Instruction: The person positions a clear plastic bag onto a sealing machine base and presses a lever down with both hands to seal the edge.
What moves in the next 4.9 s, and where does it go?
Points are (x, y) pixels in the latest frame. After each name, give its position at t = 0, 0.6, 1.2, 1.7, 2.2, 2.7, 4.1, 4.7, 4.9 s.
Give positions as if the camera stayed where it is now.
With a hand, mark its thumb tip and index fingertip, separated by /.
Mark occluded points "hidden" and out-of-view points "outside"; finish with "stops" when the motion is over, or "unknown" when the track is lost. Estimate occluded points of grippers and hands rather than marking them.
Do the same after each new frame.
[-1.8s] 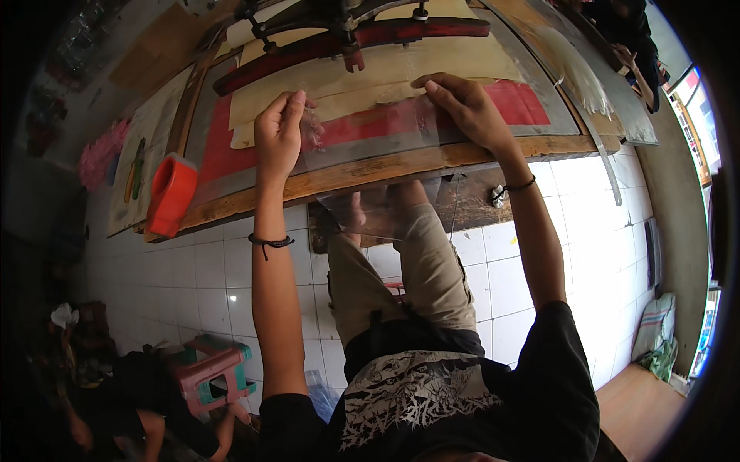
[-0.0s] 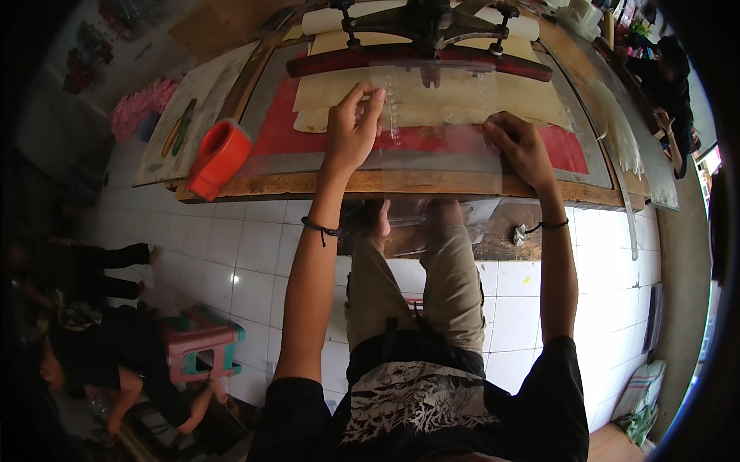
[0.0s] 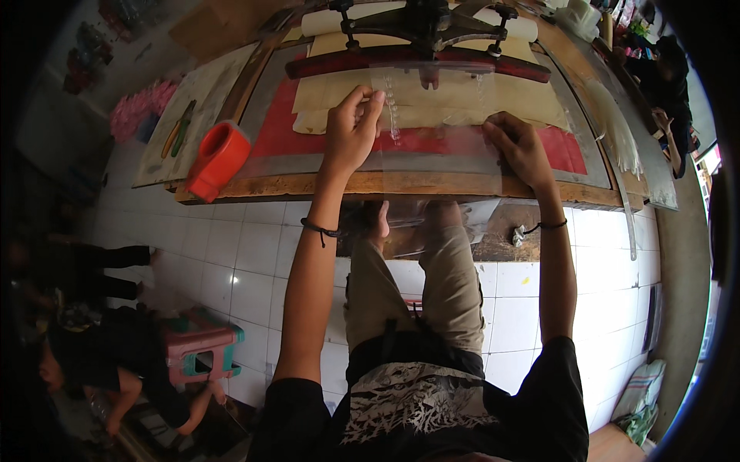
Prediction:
clear plastic bag: (439, 144) (436, 146) (442, 182) (443, 180) (444, 158) (453, 157) (448, 147) stops
left hand: (381, 92)/(382, 109) (384, 100)/(381, 111) (393, 114)/(384, 120) (396, 119)/(381, 131) (387, 95)/(375, 103) (398, 111)/(392, 85) (418, 112)/(390, 77) stops
right hand: (485, 127)/(483, 133) (490, 125)/(490, 110) (492, 127)/(485, 123) (489, 132)/(482, 131) (490, 107)/(482, 107) (490, 104)/(484, 105) (489, 105)/(489, 110) stops

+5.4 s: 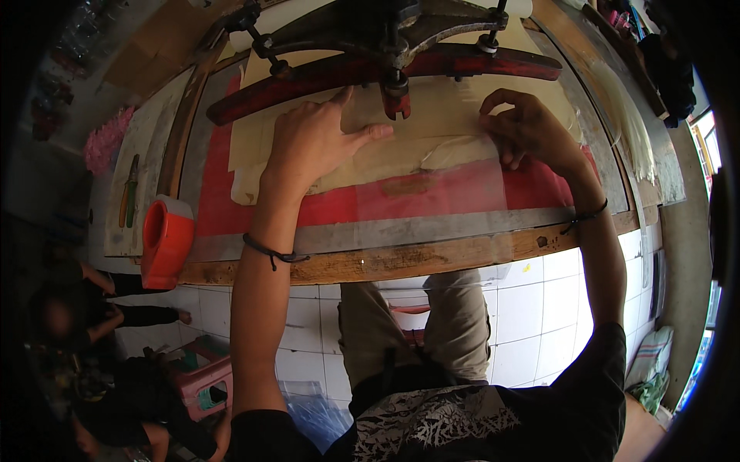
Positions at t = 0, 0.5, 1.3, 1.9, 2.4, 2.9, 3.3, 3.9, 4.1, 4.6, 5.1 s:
clear plastic bag: (428, 180) (426, 180) (424, 178) (424, 178) (426, 177) (427, 176) (427, 178) (426, 175) (421, 175) (417, 165) (417, 173)
left hand: (391, 137)/(343, 88) (389, 130)/(342, 91) (384, 126)/(340, 89) (388, 128)/(342, 90) (384, 126)/(341, 91) (387, 125)/(343, 88) (388, 125)/(344, 90) (393, 133)/(338, 102) (391, 139)/(338, 93) (388, 134)/(344, 97) (376, 180)/(361, 141)
right hand: (482, 118)/(484, 118) (481, 115)/(484, 118) (477, 114)/(481, 114) (478, 115)/(485, 114) (477, 114)/(484, 115) (477, 112)/(485, 113) (478, 111)/(485, 114) (479, 113)/(486, 116) (479, 125)/(479, 124) (485, 156)/(491, 156) (484, 180)/(480, 153)

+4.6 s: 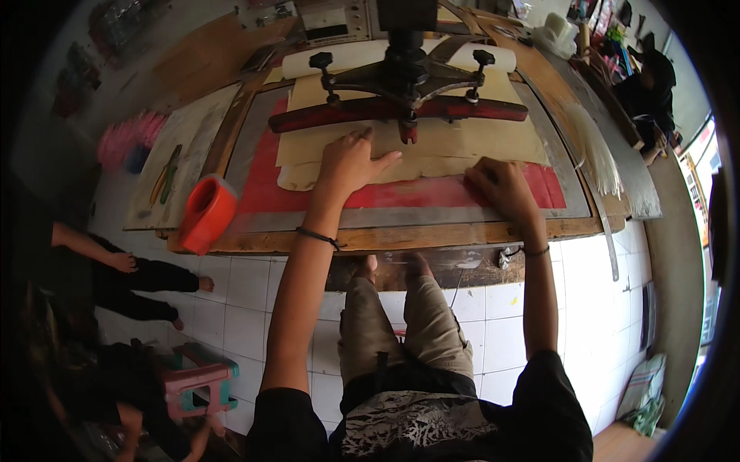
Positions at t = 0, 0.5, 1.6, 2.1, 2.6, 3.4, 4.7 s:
left hand: (401, 157)/(370, 127) (390, 189)/(381, 160) (381, 190)/(377, 172) stops
right hand: (471, 175)/(476, 177) (470, 192)/(467, 173) (481, 198)/(480, 192) stops

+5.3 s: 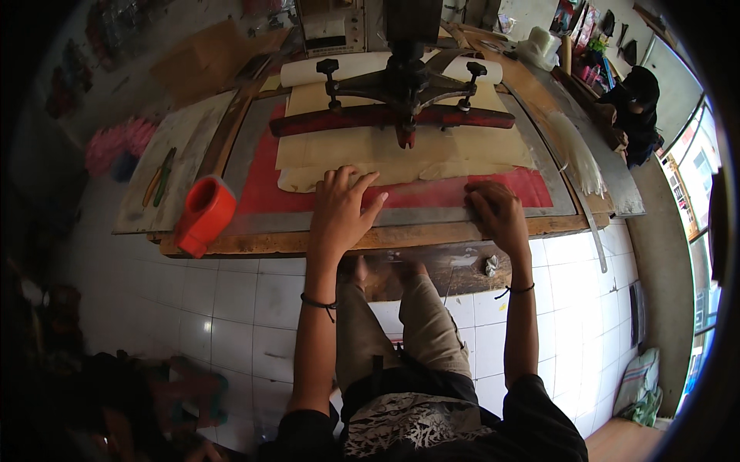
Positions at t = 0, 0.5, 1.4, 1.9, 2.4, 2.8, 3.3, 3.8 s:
clear plastic bag: (422, 188) (425, 186) (411, 185) (412, 186) (405, 189) (406, 199) stops
left hand: (381, 194)/(374, 172) (387, 198)/(375, 173) (378, 191)/(376, 173) (378, 192)/(375, 175) (381, 191)/(372, 166) (375, 166)/(366, 142) (369, 170)/(357, 152) (364, 189)/(352, 158)
right hand: (476, 196)/(473, 194) (474, 198)/(474, 193) (429, 193)/(436, 158) (427, 196)/(436, 160) (431, 204)/(434, 174) (444, 167)/(440, 153) (450, 165)/(446, 154) (448, 188)/(447, 175)

